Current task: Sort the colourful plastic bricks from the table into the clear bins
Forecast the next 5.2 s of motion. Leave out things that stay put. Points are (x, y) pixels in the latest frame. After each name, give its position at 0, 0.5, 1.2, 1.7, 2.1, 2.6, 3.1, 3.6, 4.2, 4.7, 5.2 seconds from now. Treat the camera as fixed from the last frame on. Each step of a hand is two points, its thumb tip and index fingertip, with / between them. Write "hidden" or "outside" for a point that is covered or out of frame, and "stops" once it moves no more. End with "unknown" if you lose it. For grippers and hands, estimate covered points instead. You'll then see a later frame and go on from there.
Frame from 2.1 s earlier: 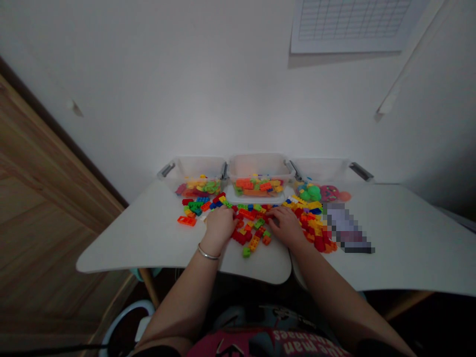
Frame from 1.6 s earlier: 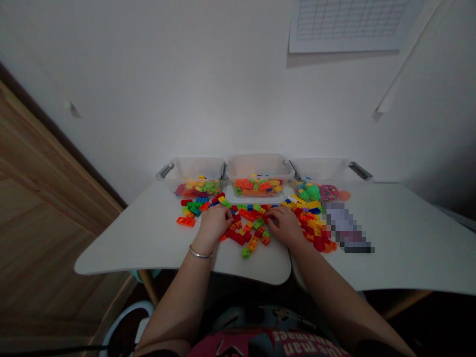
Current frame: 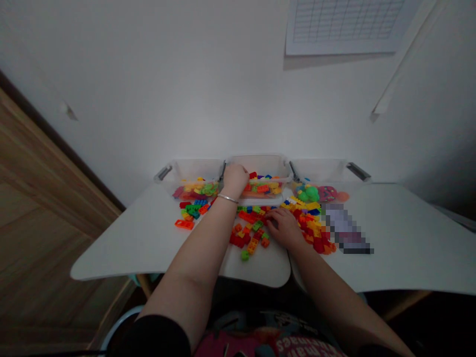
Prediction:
long orange brick: (246, 216) (246, 216) (246, 216) (246, 216) (245, 208) (237, 168) (246, 176) stops
small yellow brick: (246, 230) (246, 230) (246, 230) (246, 230) (246, 230) (246, 230) (246, 230) (246, 230) (246, 230) (246, 224) (245, 217)
left hand: (245, 173)/(244, 175) (247, 182)/(246, 176) (240, 215)/(242, 216) (239, 217)/(240, 217) (237, 210)/(239, 210) (232, 178)/(231, 178) (238, 171)/(237, 170) (235, 176)/(237, 173) (245, 226)/(249, 223) (244, 224)/(245, 225) (242, 222)/(244, 224)

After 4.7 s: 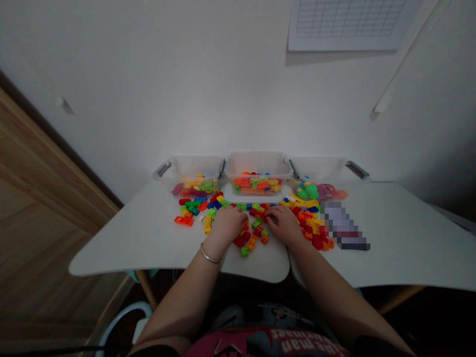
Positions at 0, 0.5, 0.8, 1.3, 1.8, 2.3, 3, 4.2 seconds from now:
small yellow brick: (245, 221) (245, 215) (246, 208) (238, 169) hidden hidden hidden hidden
small blue brick: (231, 212) (231, 212) (231, 212) (231, 212) (231, 212) (231, 212) (231, 211) (235, 166)
left hand: (243, 221)/(245, 223) (242, 219)/(243, 221) (244, 211)/(247, 206) (233, 170)/(234, 168) (234, 166)/(234, 167) (232, 205)/(231, 201) (227, 214)/(226, 209) (237, 168)/(232, 166)

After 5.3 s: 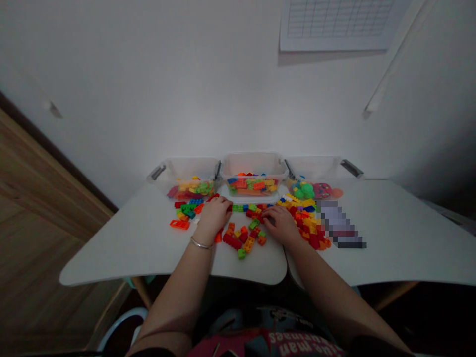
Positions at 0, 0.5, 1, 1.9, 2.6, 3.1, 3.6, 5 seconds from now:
small red brick: (229, 208) (229, 209) (232, 215) (225, 163) hidden hidden hidden hidden
lime green brick: (236, 208) (236, 208) (236, 208) (236, 208) (236, 208) (236, 209) (236, 209) (244, 169)
left hand: (230, 211)/(232, 206) (228, 212)/(229, 209) (235, 216)/(230, 214) (225, 166)/(225, 162) (231, 173)/(232, 166) (237, 206)/(237, 196) (235, 213)/(235, 205) (243, 171)/(241, 165)

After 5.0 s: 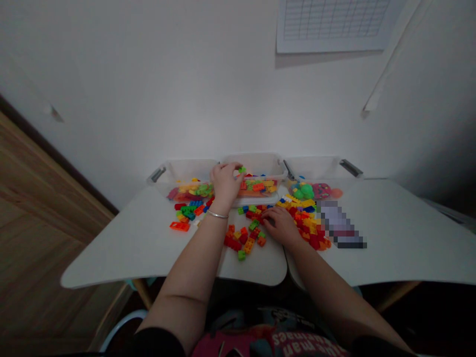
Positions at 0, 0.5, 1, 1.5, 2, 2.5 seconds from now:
small lime green brick: (241, 210) (241, 210) (240, 211) (239, 213) (236, 212) (238, 187)
left hand: (242, 172)/(240, 167) (245, 174)/(246, 166) (243, 211)/(245, 206) (239, 215)/(241, 210) (237, 214)/(238, 208) (238, 189)/(237, 185)

